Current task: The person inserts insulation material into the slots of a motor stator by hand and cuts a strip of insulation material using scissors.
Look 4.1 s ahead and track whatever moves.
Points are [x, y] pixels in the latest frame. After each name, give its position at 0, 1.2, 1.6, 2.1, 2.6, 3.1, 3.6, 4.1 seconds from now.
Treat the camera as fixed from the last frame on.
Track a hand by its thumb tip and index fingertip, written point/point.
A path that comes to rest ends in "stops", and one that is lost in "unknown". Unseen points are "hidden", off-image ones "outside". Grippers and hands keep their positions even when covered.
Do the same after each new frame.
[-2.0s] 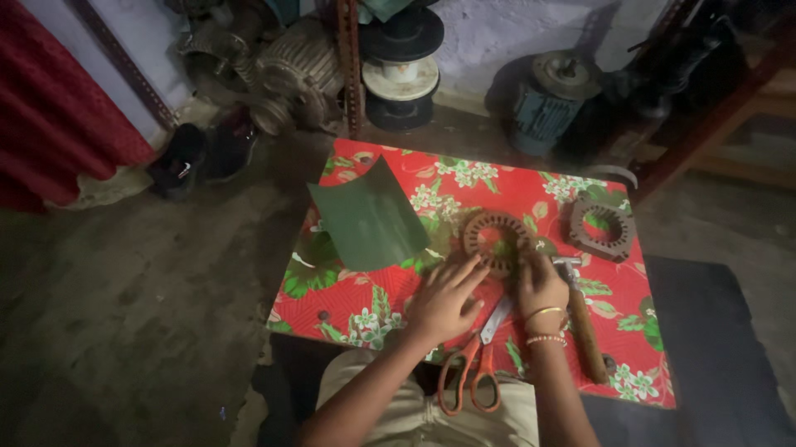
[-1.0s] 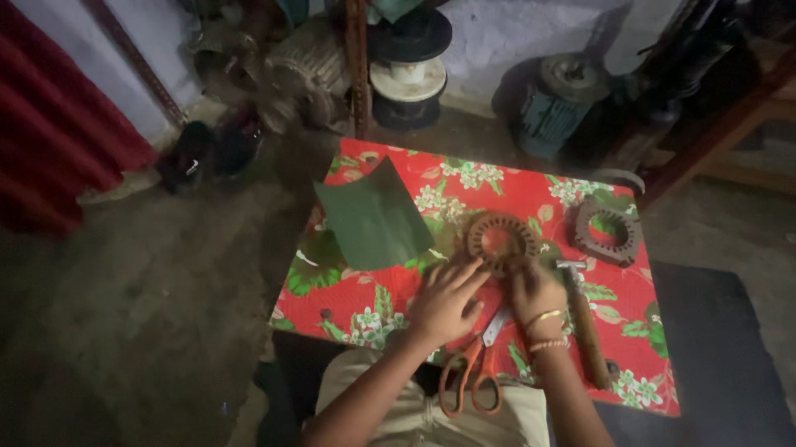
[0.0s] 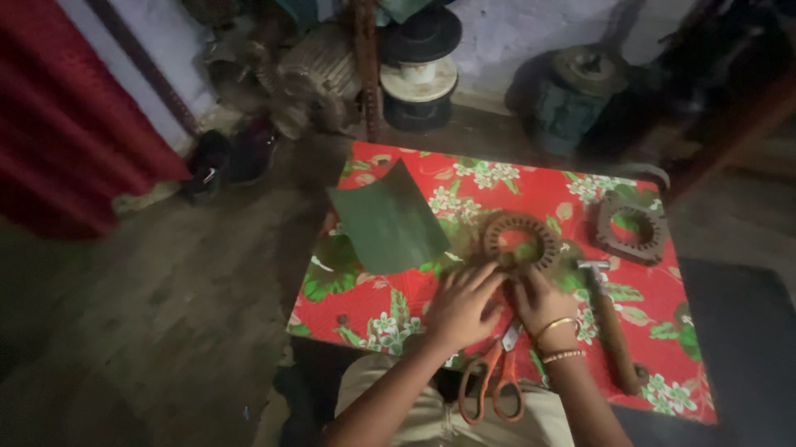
small brown piece of sandpaper: [519, 272] [538, 264] [546, 253] [505, 256] [544, 242] [530, 248] [519, 262] [535, 262]
right hand: [520, 280]/[524, 271] [533, 270]/[538, 261] [545, 263]/[553, 261] [507, 275]/[506, 265] [545, 253]/[551, 247] [535, 258]/[541, 250] [531, 273]/[537, 268] [534, 271]/[537, 265]

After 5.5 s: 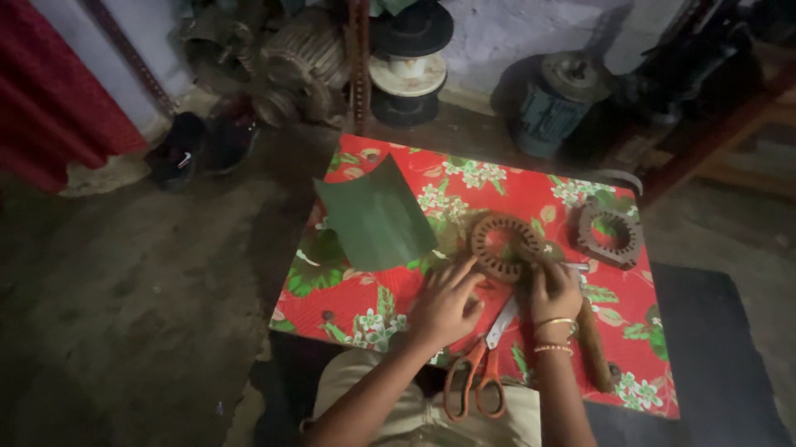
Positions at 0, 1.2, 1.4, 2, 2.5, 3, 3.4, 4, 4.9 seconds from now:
round rusty slotted stator core: [504, 246] [505, 244] [504, 244] [503, 243] [505, 242] [510, 242] [501, 246] [494, 257] [491, 258]
small brown piece of sandpaper: [540, 258] [528, 269] [539, 260] [532, 271] [524, 260] [546, 258] [539, 253] [542, 265] [532, 273]
left hand: [481, 303]/[477, 275] [481, 305]/[481, 281] [481, 304]/[480, 281] [481, 304]/[480, 281] [495, 315]/[491, 292] [523, 282]/[522, 247] [515, 283]/[514, 262] [517, 292]/[494, 270] [511, 297]/[493, 278]

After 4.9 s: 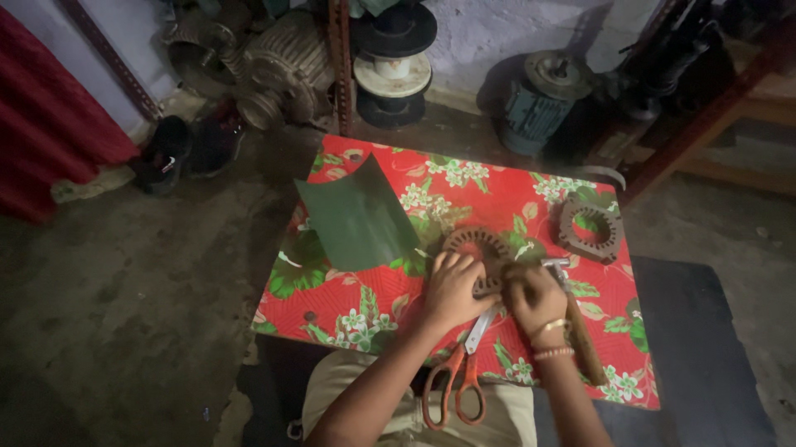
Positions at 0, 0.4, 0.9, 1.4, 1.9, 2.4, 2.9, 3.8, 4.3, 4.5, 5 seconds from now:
small brown piece of sandpaper: [517, 274] [512, 271] [509, 265] [507, 264] [530, 266] [529, 258] [503, 267] [530, 273] [514, 278] [500, 287] [501, 278]
left hand: [497, 298]/[479, 279] [494, 299]/[480, 250] [492, 295]/[482, 252] [489, 296]/[482, 255] [495, 296]/[488, 266] [506, 289]/[504, 274] [453, 291]/[469, 267] [446, 285]/[455, 248] [444, 289]/[454, 251] stops
right hand: [515, 282]/[513, 273] [511, 288]/[511, 278] [507, 279]/[511, 269] [503, 276]/[502, 264] [524, 269]/[527, 264] [527, 260]/[530, 257] [502, 270]/[506, 265] [517, 277]/[519, 277] [500, 287]/[508, 280] [499, 290]/[507, 271] [499, 281]/[509, 288]

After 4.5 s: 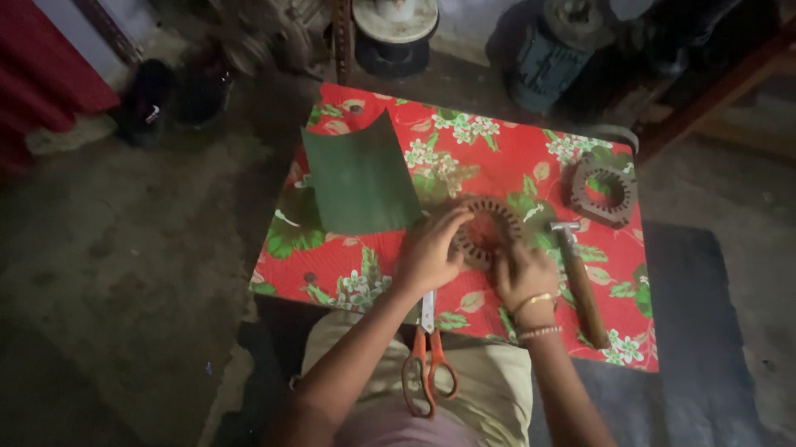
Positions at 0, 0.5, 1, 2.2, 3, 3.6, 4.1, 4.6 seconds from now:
small brown piece of sandpaper: [510, 250] [510, 240] [535, 220] [516, 228] [496, 247] [501, 248] [511, 238] [517, 225]
left hand: [457, 251]/[466, 213] [457, 251]/[466, 217] [453, 252]/[466, 225] [468, 248]/[464, 226] [473, 253]/[465, 232] stops
right hand: [508, 253]/[518, 233] [509, 243]/[518, 251] [522, 232]/[525, 235] [505, 239]/[510, 240] [495, 247]/[505, 255] [500, 249]/[511, 257] [507, 242]/[514, 239] [506, 244]/[512, 242]

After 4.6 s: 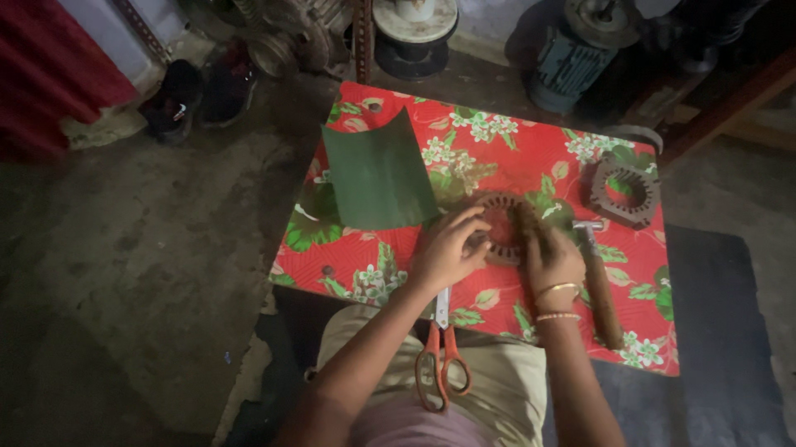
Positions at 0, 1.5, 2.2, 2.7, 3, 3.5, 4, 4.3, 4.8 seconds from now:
small brown piece of sandpaper: [532, 222] [521, 227] [511, 240] [513, 244] [500, 249] [508, 249] [514, 244] [501, 251] [500, 251]
right hand: [521, 241]/[527, 239] [513, 240]/[522, 241] [505, 245]/[518, 251] [509, 246]/[519, 251] [501, 251]/[509, 256] [502, 247]/[511, 251] [506, 246]/[514, 251] [500, 251]/[505, 255] [495, 248]/[505, 255]

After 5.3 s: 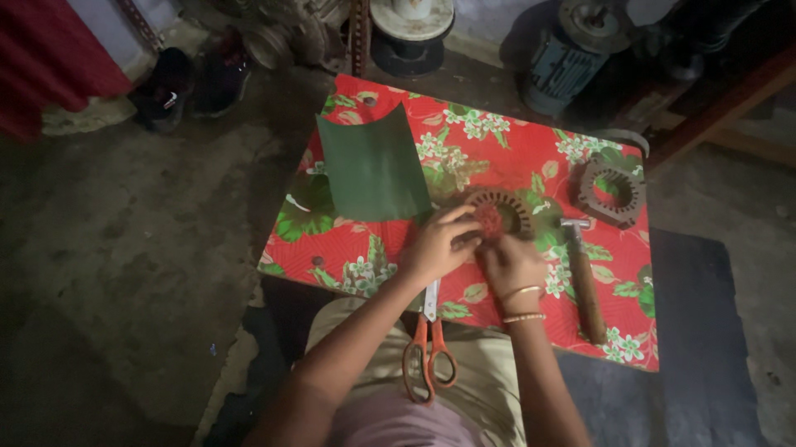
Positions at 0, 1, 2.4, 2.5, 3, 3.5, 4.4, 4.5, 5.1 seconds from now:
round rusty slotted stator core: [495, 221] [495, 220] [503, 220] [505, 220] [506, 212] [499, 218] [489, 229] [506, 226] [520, 198]
square grey slotted stator core: [611, 191] [611, 191] [611, 191] [611, 191] [611, 191] [611, 191] [613, 194] [612, 189] [656, 238]
small brown piece of sandpaper: [496, 243] [519, 247] [510, 249] [512, 250] [530, 237] [562, 248] stops
left hand: [477, 240]/[478, 225] [482, 254]/[479, 229] [486, 253]/[486, 228] [487, 253]/[487, 227] [488, 256]/[490, 223] [492, 261]/[496, 237] [517, 217]/[508, 217] [537, 231]/[525, 224] [544, 216]/[523, 202]
right hand: [488, 244]/[497, 250] [503, 244]/[512, 245] [496, 250]/[511, 256] [496, 250]/[509, 252] [518, 240]/[525, 246] [541, 246]/[552, 244] [611, 218]/[614, 197] [602, 212]/[607, 206] [636, 260]/[649, 250]

